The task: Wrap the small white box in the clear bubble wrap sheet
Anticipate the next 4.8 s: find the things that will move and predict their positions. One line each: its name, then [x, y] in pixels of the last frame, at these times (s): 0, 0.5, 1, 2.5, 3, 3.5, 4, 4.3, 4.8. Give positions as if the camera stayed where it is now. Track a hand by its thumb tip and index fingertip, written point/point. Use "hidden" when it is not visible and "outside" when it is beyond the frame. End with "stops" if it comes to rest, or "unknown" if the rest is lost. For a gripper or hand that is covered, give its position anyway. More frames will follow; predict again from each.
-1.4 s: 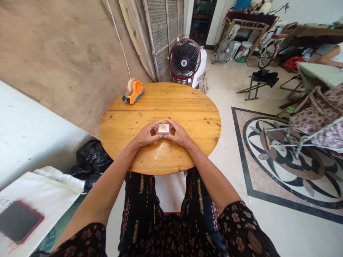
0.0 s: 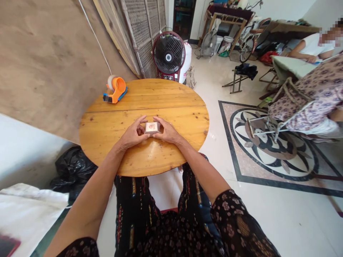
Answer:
left hand: [150, 135]/[146, 116] [149, 136]/[146, 115] [142, 129]/[140, 114] [140, 127]/[143, 123] [140, 127]/[144, 125] [141, 128]/[144, 124] [146, 136]/[147, 118] [148, 135]/[149, 119] [149, 134]/[150, 122]
right hand: [153, 136]/[152, 117] [152, 135]/[152, 118] [159, 123]/[157, 113] [162, 118]/[159, 116] [163, 118]/[159, 115] [161, 119]/[158, 116] stops

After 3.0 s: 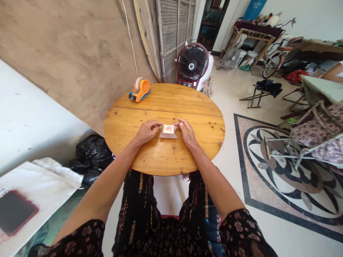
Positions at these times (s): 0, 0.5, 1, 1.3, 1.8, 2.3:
left hand: [158, 128]/[162, 126] [159, 128]/[162, 125] [163, 136]/[166, 120] [165, 136]/[167, 122] [165, 136]/[168, 124] [159, 129]/[163, 121]

